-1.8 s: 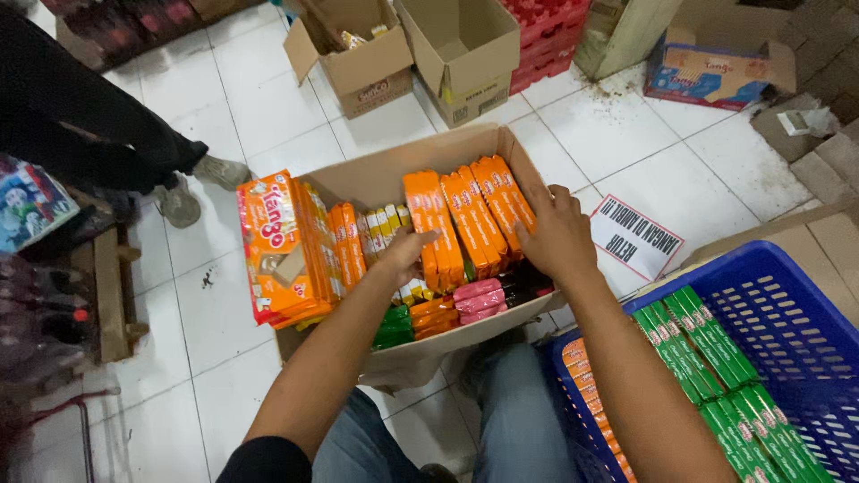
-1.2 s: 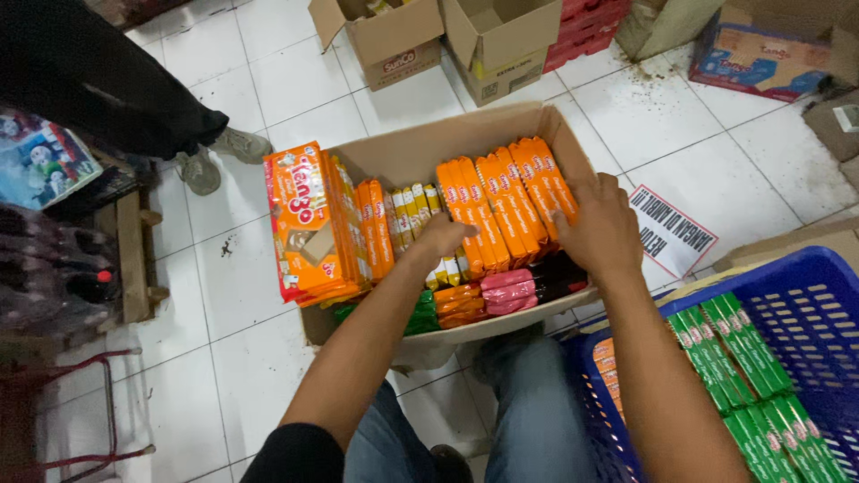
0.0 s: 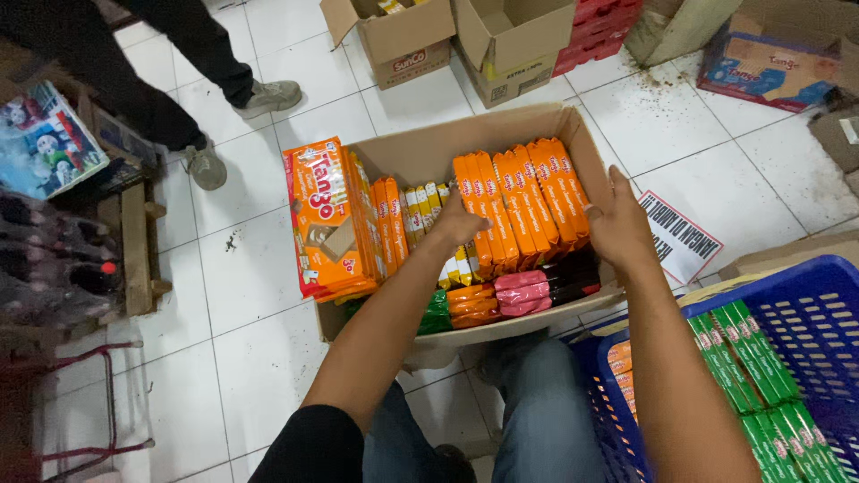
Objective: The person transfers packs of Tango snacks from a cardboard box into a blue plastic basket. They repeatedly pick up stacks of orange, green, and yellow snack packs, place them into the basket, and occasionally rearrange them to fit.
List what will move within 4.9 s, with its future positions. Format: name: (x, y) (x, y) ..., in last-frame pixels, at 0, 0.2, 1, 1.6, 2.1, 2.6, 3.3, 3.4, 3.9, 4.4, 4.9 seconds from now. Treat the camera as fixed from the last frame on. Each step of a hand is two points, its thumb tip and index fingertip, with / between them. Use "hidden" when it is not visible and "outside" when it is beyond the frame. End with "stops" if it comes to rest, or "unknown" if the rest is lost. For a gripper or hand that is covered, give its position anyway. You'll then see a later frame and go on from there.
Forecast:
stack of orange Tango packs: (486, 212) (480, 215) (460, 202) stops
stack of orange Tango packs: (327, 219) (327, 219) (343, 203) (433, 204) (435, 199) (428, 194) (430, 218) stops
stack of yellow Tango packs: hidden hidden hidden (339, 228) (339, 228) (339, 228) (346, 214) (377, 206) (439, 202) (410, 216) (410, 219)
left hand: (496, 225)/(458, 193) (489, 230)/(452, 195) (334, 250)/(302, 220) (438, 245)/(420, 217) (439, 249)/(420, 225) (439, 284)/(424, 238) (344, 254)/(320, 221) (381, 269)/(364, 234) (398, 301)/(402, 221) (395, 307)/(388, 239) (394, 274)/(387, 234)
right hand: (591, 212)/(612, 175) (595, 208)/(613, 173) (600, 207)/(619, 173) (446, 231)/(449, 190) (451, 245)/(437, 223) (434, 253)/(426, 230) (429, 242)/(422, 222) (428, 206)/(425, 189) (418, 210)/(456, 173) (385, 235)/(421, 189) (402, 225)/(419, 198)

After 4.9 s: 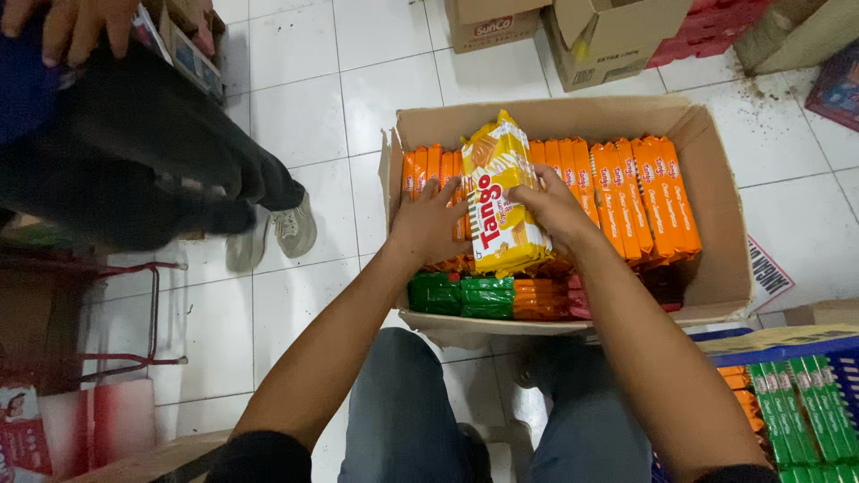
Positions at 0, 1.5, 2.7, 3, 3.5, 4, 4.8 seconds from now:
stack of yellow Tango packs: (503, 197) (493, 179) (488, 174) (488, 177) (491, 200) stops
left hand: (476, 251)/(472, 208) (468, 242)/(468, 208) (474, 283)/(459, 190) (491, 286)/(469, 193) (514, 249)/(506, 182) (517, 244)/(500, 174) (522, 218)/(509, 162)
right hand: (503, 202)/(518, 177) (474, 215)/(512, 157) (458, 193)/(477, 163) (454, 194)/(476, 160) (584, 205)/(588, 167) (583, 210)/(592, 167) (586, 201)/(595, 162)

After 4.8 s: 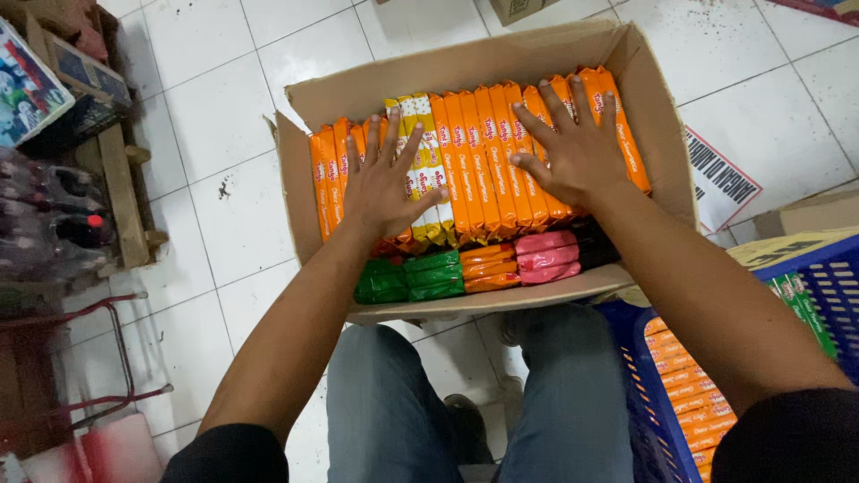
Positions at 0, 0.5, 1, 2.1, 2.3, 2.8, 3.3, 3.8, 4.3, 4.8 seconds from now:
large open cardboard box: (483, 174) (483, 174) (483, 174) (483, 174) (483, 179) (480, 178) (468, 188) stops
stack of green Tango packs: hidden hidden hidden hidden hidden hidden hidden outside (850, 459) outside
left hand: (447, 193)/(423, 129) (299, 172)/(251, 136) (312, 255)/(302, 219) (291, 342)/(287, 256) (392, 343)/(381, 319) (380, 322)/(336, 274) (402, 405)/(390, 368) outside outside outside
right hand: (513, 160)/(519, 111) (472, 181)/(480, 120) (367, 263)/(323, 218) (596, 178)/(599, 59) (652, 178)/(645, 163) (665, 187)/(661, 171) outside outside outside outside

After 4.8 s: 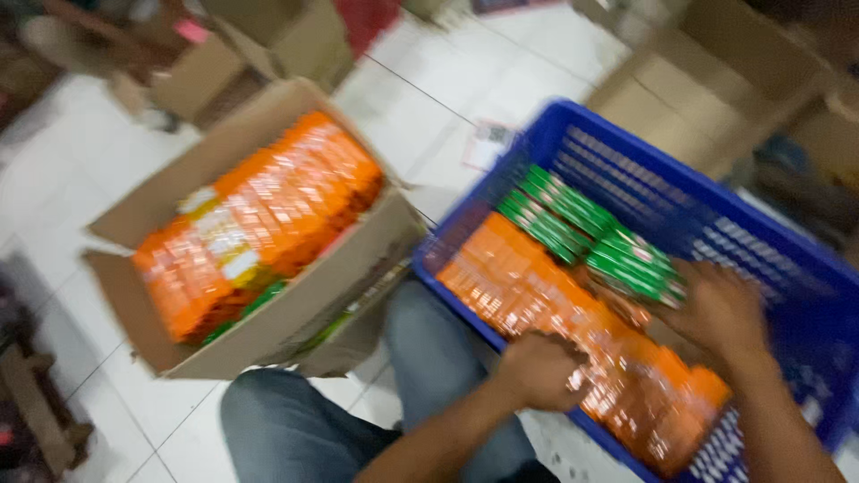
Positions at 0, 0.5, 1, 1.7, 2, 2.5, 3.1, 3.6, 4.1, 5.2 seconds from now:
stack of green Tango packs: (634, 267) (325, 201) (287, 144) (278, 142) stops
stack of green Tango packs: (661, 269) (661, 269) (661, 269) (661, 269) (652, 266) (649, 275) (500, 245) (277, 180) (304, 182) (310, 182)
left hand: (592, 390)/(576, 374) (317, 332)/(311, 321) (273, 351)/(247, 319) (528, 353)/(539, 320) (548, 342)/(541, 320) (547, 339)/(549, 320) (484, 362)/(440, 244) (269, 226)/(262, 188) (308, 209)/(314, 179) (499, 286)/(488, 276)
right hand: (648, 315)/(670, 269) (358, 245)/(335, 184) (322, 165)/(289, 148) (604, 285)/(607, 263) (651, 308)/(668, 270) (653, 312)/(675, 279) (516, 308)/(525, 264) (393, 328)/(399, 271) (395, 327)/(406, 272) (547, 250)/(555, 221)

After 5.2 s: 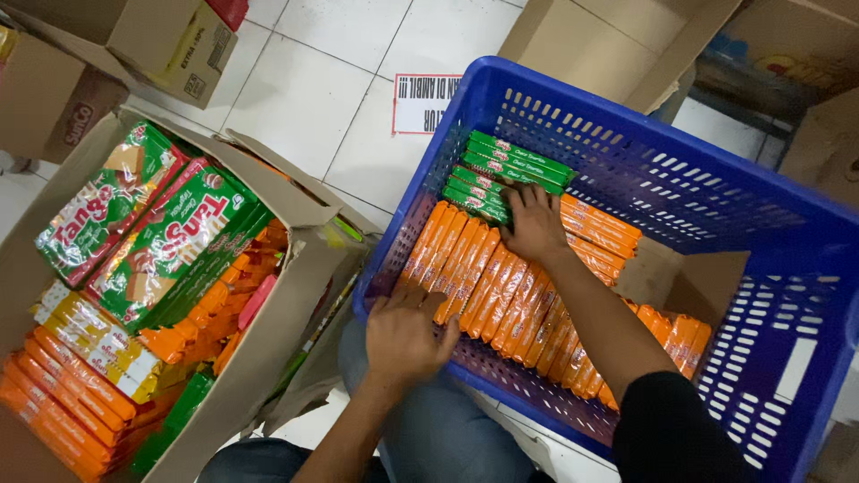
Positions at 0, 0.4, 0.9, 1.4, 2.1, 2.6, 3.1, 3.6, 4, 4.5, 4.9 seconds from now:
stack of green Tango packs: (486, 196) (491, 201) (364, 318) outside outside stops
stack of green Tango packs: (521, 162) (521, 162) (521, 162) (521, 162) (521, 162) (512, 175) (501, 194) (271, 405) (3, 421) (14, 392) (41, 396)
left hand: (460, 325)/(445, 310) (460, 328)/(443, 311) (336, 434)/(262, 348) outside (452, 367)/(450, 352) (500, 342)/(480, 328) (496, 340)/(469, 303) outside/(202, 458) outside (35, 467)/outside (442, 402)/(436, 384)
right hand: (502, 235)/(504, 200) (508, 239)/(511, 194) (399, 390)/(393, 315) (336, 369)/(324, 329) (441, 247)/(437, 237) (525, 209)/(542, 163) (515, 229)/(536, 187) (359, 419)/(341, 362) (347, 402)/(326, 346) (342, 400)/(327, 346) (427, 312)/(434, 285)

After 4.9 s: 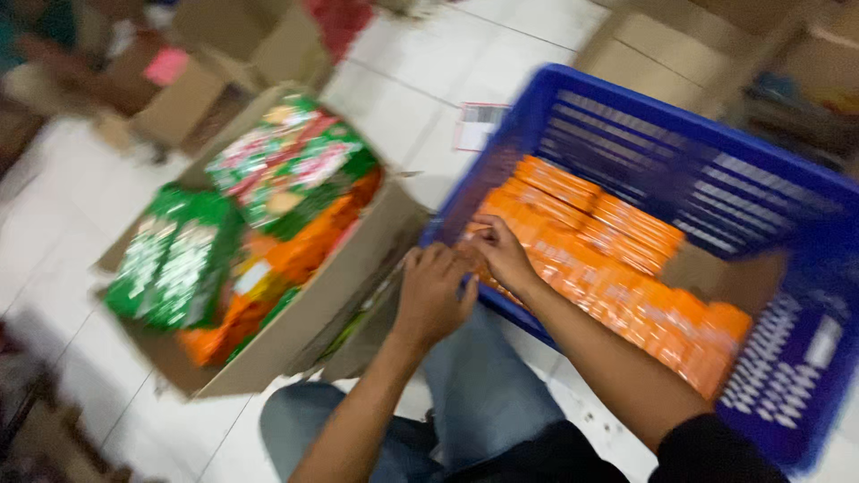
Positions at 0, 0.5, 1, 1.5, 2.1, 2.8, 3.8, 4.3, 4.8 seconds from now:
stack of orange Tango packs: (715, 349) (715, 349) (720, 353) (727, 327) (305, 246) (223, 159) stops
stack of orange Tango packs: (678, 333) (678, 333) (678, 333) (678, 333) (678, 333) (678, 333) (674, 333) (609, 268) (254, 147)
left hand: (477, 287)/(473, 272) (600, 315)/(590, 301) (601, 320)/(600, 304) (576, 326)/(574, 302) (314, 318)/(255, 234) (424, 204)/(397, 166) (591, 311)/(586, 296) (572, 356)/(546, 246) (299, 209)/(238, 165)
right hand: (467, 243)/(473, 226) (663, 327)/(678, 285) (696, 320)/(722, 305) (730, 328)/(751, 302) (416, 239)/(434, 209) (484, 283)/(497, 253) (665, 314)/(668, 289) (647, 281)/(653, 216) (417, 308)/(439, 247)

